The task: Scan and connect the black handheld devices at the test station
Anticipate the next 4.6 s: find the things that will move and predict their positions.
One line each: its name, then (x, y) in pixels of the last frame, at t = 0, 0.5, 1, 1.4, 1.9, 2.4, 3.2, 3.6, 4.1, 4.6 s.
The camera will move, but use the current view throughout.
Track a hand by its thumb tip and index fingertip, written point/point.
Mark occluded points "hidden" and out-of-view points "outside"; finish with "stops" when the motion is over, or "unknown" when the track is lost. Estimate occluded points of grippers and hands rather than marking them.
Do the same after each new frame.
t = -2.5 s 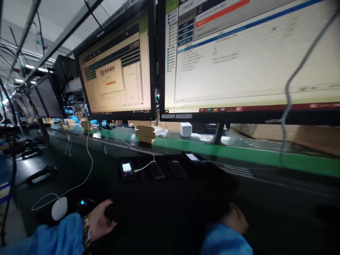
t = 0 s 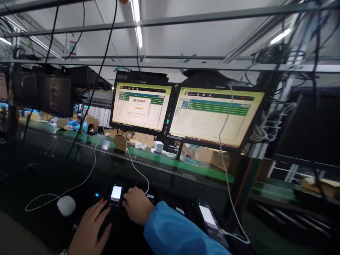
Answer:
black barcode scanner with blue light: (97, 197) (97, 197) (118, 190) (139, 182) (104, 169) hidden hidden hidden hidden hidden
black handheld device with white label: (149, 200) (149, 200) (149, 200) (149, 200) (149, 200) (149, 200) (154, 204) (140, 190) (140, 193) (146, 191)
white USB cable: (135, 169) (136, 171) (156, 161) (153, 162) (157, 164) (154, 166) (157, 166) (166, 171) (172, 172) (170, 168)
right hand: (124, 204)/(125, 203) (121, 205)/(123, 206) (164, 182)/(162, 176) (163, 183)/(162, 183) (159, 189)/(166, 186) (155, 193)/(161, 190) (162, 189)/(161, 191) (165, 195)/(159, 196) (162, 201)/(156, 207) (158, 201)/(152, 202)

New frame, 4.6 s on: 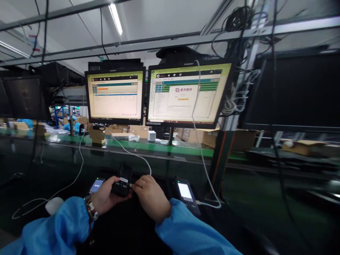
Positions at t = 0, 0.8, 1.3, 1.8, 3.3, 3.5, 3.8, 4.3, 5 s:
black handheld device with white label: hidden (158, 201) (164, 203) (158, 194) (157, 182) (157, 183) (154, 184) (159, 189) (160, 184)
white USB cable: (200, 145) (198, 143) (196, 135) (224, 137) (190, 140) (203, 135) (197, 130) (207, 144) (187, 139)
left hand: (121, 180)/(126, 183) (163, 207)/(161, 199) (169, 215)/(163, 206) (160, 204)/(157, 193) (159, 204)/(155, 177) (158, 204)/(155, 179) (153, 181)/(155, 181) (161, 189)/(159, 178) (172, 208)/(161, 173)
right hand: (133, 187)/(129, 189) (199, 203)/(194, 205) (207, 207)/(208, 209) (217, 225)/(211, 223) (216, 206)/(214, 204) (214, 210)/(207, 197) (219, 206)/(221, 184) (208, 190)/(211, 198) (173, 203)/(160, 191)

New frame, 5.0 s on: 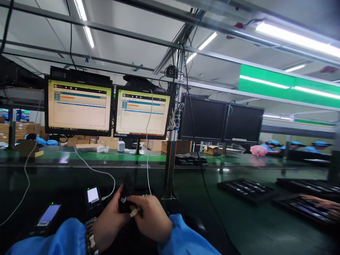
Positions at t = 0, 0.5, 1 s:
black handheld device with white label: (126, 195) (121, 190) (119, 194)
left hand: (135, 215)/(127, 183) (125, 211)/(119, 179) (120, 212)/(118, 182)
right hand: (137, 210)/(126, 202) (134, 216)/(125, 202) (129, 214)/(126, 210)

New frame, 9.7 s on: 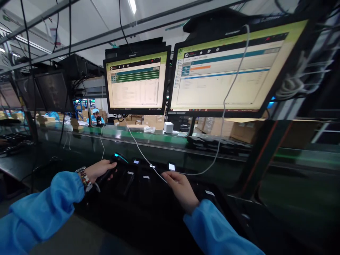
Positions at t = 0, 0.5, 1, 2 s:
black barcode scanner with blue light: (115, 161) (110, 160) (108, 166) (106, 176)
white USB cable: (144, 157) (141, 152) (138, 150) (138, 151)
left hand: (120, 162)/(115, 168) (115, 162)/(111, 169) (114, 176)/(114, 179) (112, 172)/(106, 185)
right hand: (161, 173)/(161, 179) (158, 170)/(160, 178) (150, 182)/(145, 180) (141, 173)/(139, 174)

